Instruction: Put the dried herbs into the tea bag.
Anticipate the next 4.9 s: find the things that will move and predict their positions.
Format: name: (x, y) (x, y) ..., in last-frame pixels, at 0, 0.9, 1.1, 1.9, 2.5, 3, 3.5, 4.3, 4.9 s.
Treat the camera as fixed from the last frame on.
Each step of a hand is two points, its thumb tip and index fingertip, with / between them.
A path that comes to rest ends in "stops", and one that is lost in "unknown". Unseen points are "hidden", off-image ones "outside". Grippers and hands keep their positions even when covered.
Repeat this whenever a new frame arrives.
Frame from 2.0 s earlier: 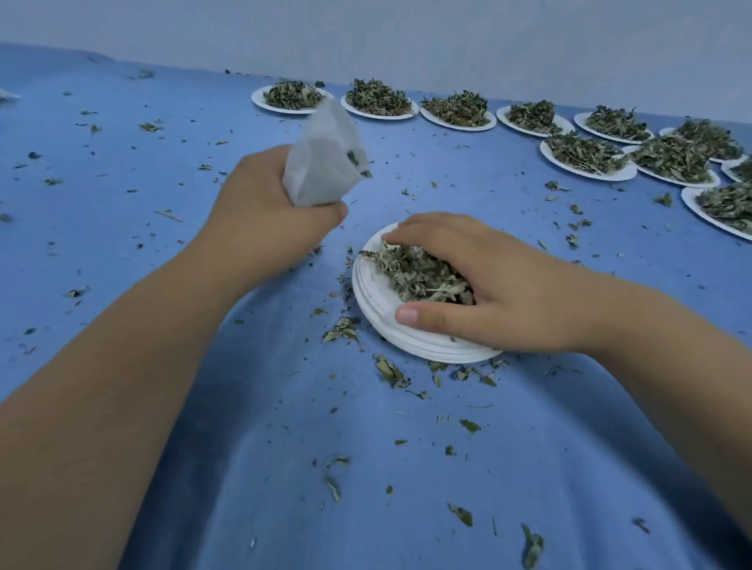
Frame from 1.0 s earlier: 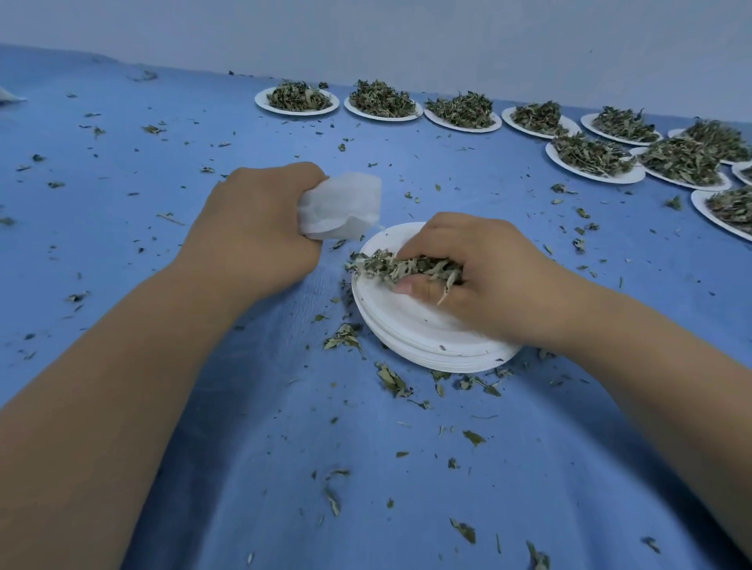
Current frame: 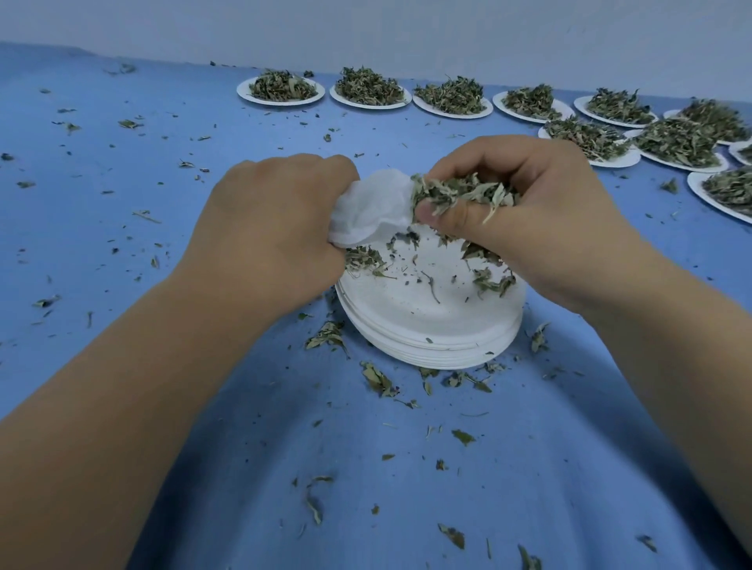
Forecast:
white tea bag: (369, 209) (404, 209) (403, 215) (395, 215) (410, 233) (405, 208) (399, 185) (411, 211) (402, 191)
bunch of dried herbs: (464, 194) (487, 227) (474, 235) (451, 235) (465, 219) (452, 188) (447, 217) (466, 282) (466, 282)
left hand: (320, 225)/(334, 201) (359, 230)/(381, 189) (357, 236)/(372, 206) (387, 234)/(387, 199) (402, 247)/(397, 226) (462, 258)/(430, 173) (418, 197)/(396, 171) (399, 199)/(397, 196) (391, 196)/(398, 193)
right hand: (419, 210)/(427, 191) (487, 207)/(440, 212) (447, 225)/(447, 192) (437, 231)/(441, 204) (421, 235)/(436, 201) (419, 210)/(416, 191) (411, 185)/(417, 189) (410, 207)/(427, 205) (415, 189)/(423, 169)

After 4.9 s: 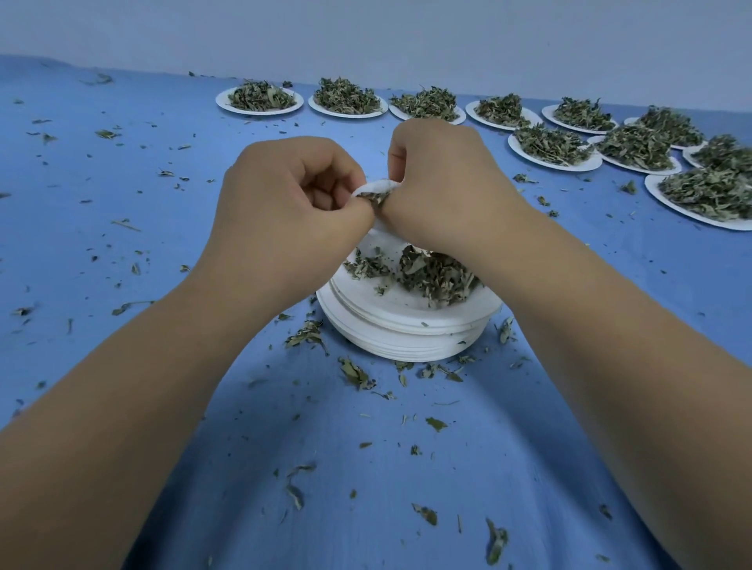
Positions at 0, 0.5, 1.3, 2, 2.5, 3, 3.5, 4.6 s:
white tea bag: (375, 195) (330, 183) (308, 249) (348, 200) (359, 203) (371, 211) (387, 232) (341, 205)
bunch of dried herbs: (435, 275) (435, 275) (403, 295) (439, 284) (417, 211) (442, 232) (438, 250) (412, 270)
left hand: (363, 200)/(369, 197) (296, 169)/(306, 151) (286, 284)/(333, 236) (335, 230)/(325, 220) (341, 235)/(324, 222) (361, 226)/(340, 201) (416, 234)/(383, 195) (301, 186)/(303, 179)
right hand: (388, 193)/(395, 175) (375, 209)/(407, 209) (367, 310)/(362, 287) (385, 272)/(417, 307) (373, 155)/(408, 179) (425, 206)/(395, 217) (391, 221)/(389, 214) (416, 303)/(365, 244)

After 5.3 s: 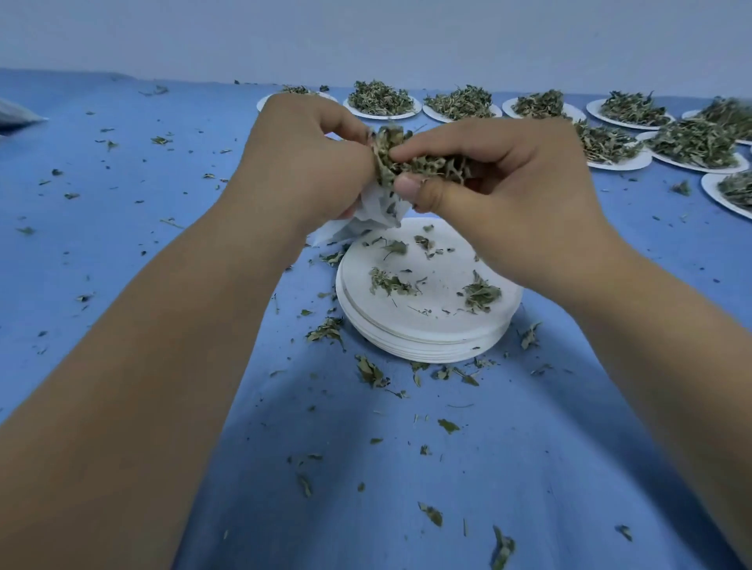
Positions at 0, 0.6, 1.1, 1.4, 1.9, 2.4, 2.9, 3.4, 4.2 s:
white tea bag: (370, 209) (393, 207) (410, 210) (397, 211) (403, 204) (388, 213) (397, 216) (366, 198) (348, 211)
bunch of dried herbs: (421, 165) (435, 181) (439, 191) (428, 200) (398, 204) (389, 223) (378, 201) (367, 177) (348, 192)
left hand: (356, 170)/(379, 159) (390, 178)/(397, 174) (406, 189)/(418, 177) (392, 192)/(404, 177) (387, 201)/(401, 189) (384, 184)/(391, 173) (394, 202)/(390, 189) (349, 174)/(359, 162) (314, 196)/(328, 181)
right hand: (403, 181)/(402, 148) (415, 192)/(417, 188) (433, 196)/(438, 197) (424, 219)/(392, 199) (406, 204)/(414, 161) (403, 201)/(414, 201) (409, 195)/(400, 183) (379, 179)/(380, 153) (350, 201)/(359, 186)

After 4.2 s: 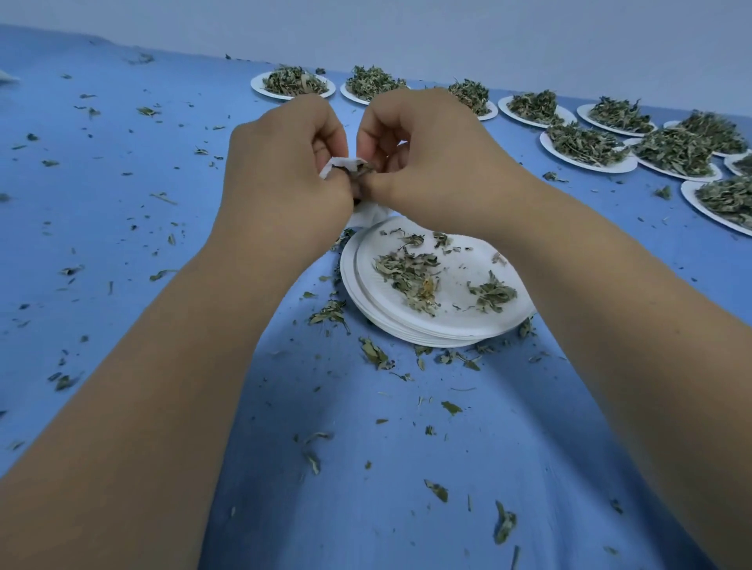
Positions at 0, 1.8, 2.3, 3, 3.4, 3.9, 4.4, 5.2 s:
white tea bag: (357, 194) (326, 204) (320, 205) (322, 185) (325, 169) (310, 152) (364, 147) (392, 185)
bunch of dried herbs: (358, 174) hidden (332, 190) (342, 186) (330, 170) hidden hidden hidden
handful of dried herb bits: (410, 275) (410, 275) (410, 275) (410, 275) (410, 275) (410, 275) (408, 264) (453, 321)
left hand: (324, 176)/(339, 162) (313, 173)/(333, 140) (324, 156)/(341, 123) (324, 207)/(297, 199) (317, 208)/(296, 199) (300, 197)/(283, 190) (337, 196)/(320, 185) (366, 216)/(345, 214)
right hand: (360, 183)/(369, 169) (408, 133)/(393, 156) (379, 180)/(359, 185) (358, 207)/(366, 198) (351, 189)/(350, 174) (325, 167)/(332, 172) (401, 281)/(387, 236) (416, 294)/(454, 317)

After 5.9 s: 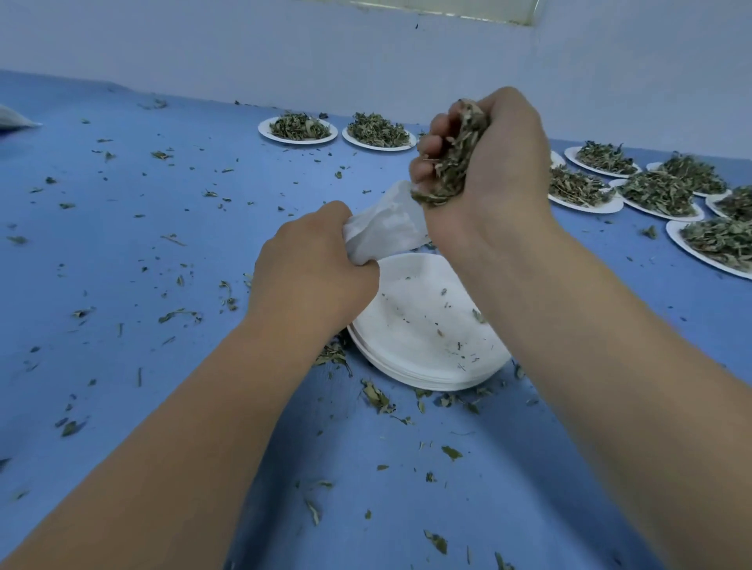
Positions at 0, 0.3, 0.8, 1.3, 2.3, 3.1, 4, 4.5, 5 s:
white tea bag: (385, 226) (371, 213) (354, 199) (330, 191) (255, 191) (257, 205) (245, 206) (75, 145) outside
handful of dried herb bits: (454, 155) (410, 178) (381, 170) (360, 170) (281, 175) (291, 197) hidden hidden hidden
pinch of dried herb scraps: (334, 351) (334, 351) (334, 351) (334, 351) (319, 302) (292, 145) (259, 182) hidden hidden
left hand: (359, 254)/(343, 251) (360, 250)/(330, 253) (351, 244)/(321, 248) (327, 229)/(302, 234) (244, 236)/(218, 239) (229, 250)/(207, 248) (243, 241)/(214, 244) (121, 133)/(113, 141) outside
right hand: (458, 126)/(457, 123) (432, 101)/(423, 95) (376, 108)/(363, 130) (371, 131)/(364, 128) (307, 376)/(322, 302) (280, 167)/(280, 149) (264, 179)/(257, 184) (134, 222)/(146, 145) outside

